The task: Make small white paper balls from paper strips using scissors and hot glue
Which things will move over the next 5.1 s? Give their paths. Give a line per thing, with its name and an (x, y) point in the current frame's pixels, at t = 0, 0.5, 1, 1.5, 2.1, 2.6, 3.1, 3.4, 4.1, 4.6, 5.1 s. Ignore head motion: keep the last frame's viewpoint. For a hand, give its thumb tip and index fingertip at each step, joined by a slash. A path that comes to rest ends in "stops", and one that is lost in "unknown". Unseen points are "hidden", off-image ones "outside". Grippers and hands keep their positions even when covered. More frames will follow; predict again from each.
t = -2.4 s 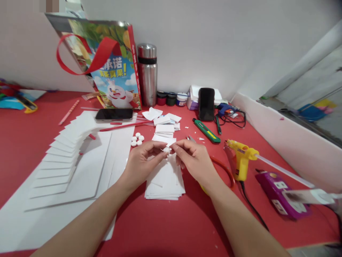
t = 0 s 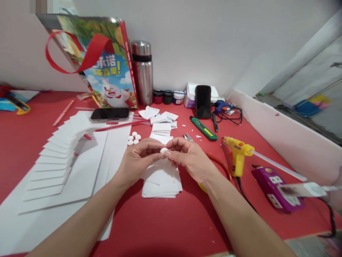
small white paper ball: (164, 151) (164, 150) (164, 151) (164, 152) (164, 151) (164, 149) (164, 150) (160, 145) stops
yellow hot glue gun: (238, 151) (238, 151) (238, 151) (238, 151) (238, 151) (238, 151) (257, 154) (215, 155) (198, 160) stops
left hand: (166, 156)/(166, 148) (165, 152)/(164, 146) (166, 153)/(165, 149) (166, 155)/(165, 151) (166, 152)/(165, 149) (164, 152)/(164, 149) (165, 153)/(165, 149) (160, 148)/(160, 144) (163, 148)/(163, 144) stops
right hand: (165, 152)/(168, 148) (166, 148)/(167, 148) (169, 149)/(168, 152) (169, 150)/(168, 153) (176, 139)/(181, 149) (234, 170)/(243, 170) (237, 160)/(239, 164) (202, 164)/(198, 165) (188, 166)/(186, 175) (187, 166)/(187, 176) (187, 166)/(187, 179)

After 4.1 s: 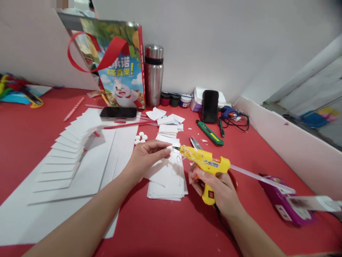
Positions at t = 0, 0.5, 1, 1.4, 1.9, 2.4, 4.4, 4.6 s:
yellow hot glue gun: (208, 164) (208, 164) (208, 165) (208, 165) (208, 165) (209, 165) (250, 159) (250, 159)
right hand: (197, 170)/(193, 178) (196, 170)/(194, 179) (196, 169)/(195, 183) (196, 170)/(198, 186) (195, 169)/(198, 186) (196, 170)/(200, 189) (257, 197)/(250, 179) (195, 152)/(185, 149)

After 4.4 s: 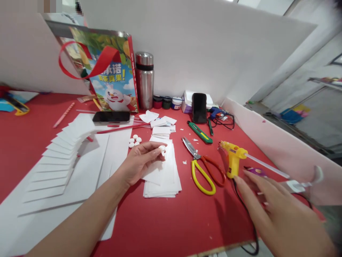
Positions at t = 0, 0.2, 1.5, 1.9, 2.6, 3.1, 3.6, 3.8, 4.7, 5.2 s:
left hand: (163, 150)/(164, 146) (162, 149)/(164, 144) (165, 153)/(166, 150) (165, 153)/(166, 152) (160, 148)/(163, 144) (160, 148)/(161, 146) (160, 149)/(161, 148) (161, 149)/(162, 147) (160, 148)/(162, 151) (163, 149)/(162, 156)
right hand: (235, 183)/(231, 169) (183, 149)/(174, 148) (167, 149)/(169, 153) (169, 150)/(169, 155) (170, 150)/(166, 149) (169, 152)/(163, 150) (168, 154)/(162, 151) (168, 155)/(162, 151) (167, 152)/(164, 146) (163, 157)/(162, 152)

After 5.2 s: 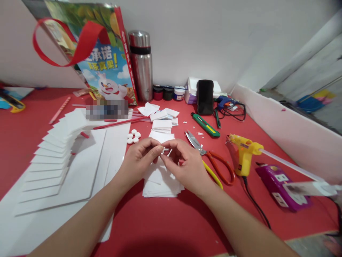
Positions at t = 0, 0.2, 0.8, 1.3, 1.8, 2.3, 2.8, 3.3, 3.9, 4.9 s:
small white paper ball: (165, 151) (165, 152) (164, 152) (166, 150) (161, 146) (161, 144) (162, 147) (166, 151) (169, 154) (172, 156)
scissors with yellow and red handles: (206, 157) (206, 157) (206, 157) (206, 157) (206, 157) (206, 157) (204, 162) (199, 183) (190, 184) (206, 183)
left hand: (163, 146)/(162, 153) (164, 148)/(163, 154) (162, 144)/(166, 156) (168, 154)/(172, 150) (161, 145)/(164, 147) (162, 147)/(163, 142) (161, 148)/(160, 142) (166, 154)/(166, 148) (167, 158)/(167, 150) (170, 157)/(170, 153)
right hand: (163, 155)/(162, 150) (164, 155)/(162, 151) (164, 155)/(166, 154) (166, 149)/(171, 155) (172, 143)/(170, 142) (204, 150)/(201, 147) (209, 168)/(208, 158) (181, 192)/(195, 167) (172, 192)/(186, 169) (190, 177)/(191, 171)

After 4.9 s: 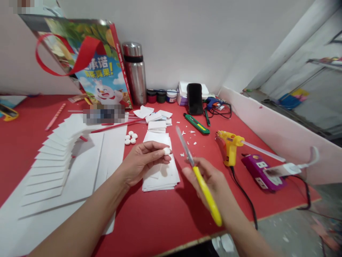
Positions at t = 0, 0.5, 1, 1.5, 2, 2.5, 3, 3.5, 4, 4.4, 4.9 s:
scissors with yellow and red handles: (195, 168) (191, 169) (183, 170) (182, 169) (183, 171) (198, 166) (189, 169) (184, 170) (183, 170) (184, 172) (200, 163)
left hand: (165, 152)/(165, 149) (164, 153)/(162, 146) (162, 150)/(162, 143) (163, 151)/(162, 145) (162, 152)/(160, 148) (163, 151)/(165, 143) (161, 149)/(161, 143) (164, 153)/(163, 145) (164, 152)/(162, 146) (163, 151)/(160, 146) (162, 151)/(164, 142)
right hand: (184, 167)/(185, 164) (177, 178)/(186, 161) (168, 183)/(181, 158) (169, 181)/(181, 160) (172, 179)/(181, 162) (185, 168)/(190, 162) (176, 178)/(186, 161) (170, 180)/(183, 160) (175, 175)/(182, 160) (176, 175)/(183, 162) (189, 164)/(193, 157)

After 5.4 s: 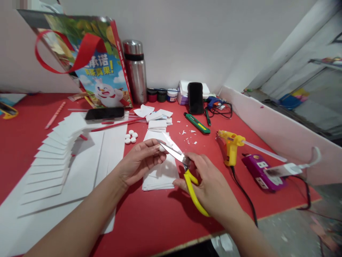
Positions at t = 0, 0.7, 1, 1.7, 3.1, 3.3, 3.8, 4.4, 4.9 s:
small white paper ball: (162, 148) (162, 149) (161, 149) (161, 150) (158, 142) (158, 142) (158, 144) (158, 145) (161, 144)
scissors with yellow and red handles: (188, 168) (184, 169) (184, 169) (185, 171) (184, 157) (180, 160) (179, 159) (179, 159) (192, 148)
left hand: (163, 148)/(164, 146) (162, 149)/(164, 148) (162, 149)/(163, 149) (162, 149)/(164, 151) (157, 145)/(157, 138) (157, 145)/(157, 139) (159, 146)/(159, 141) (159, 146)/(159, 142) (159, 146)/(163, 139)
right hand: (176, 178)/(184, 159) (174, 178)/(181, 160) (175, 175)/(180, 161) (176, 178)/(182, 161) (171, 169)/(180, 148) (168, 174)/(177, 150) (172, 168)/(177, 149) (174, 165)/(177, 149) (185, 150)/(191, 143)

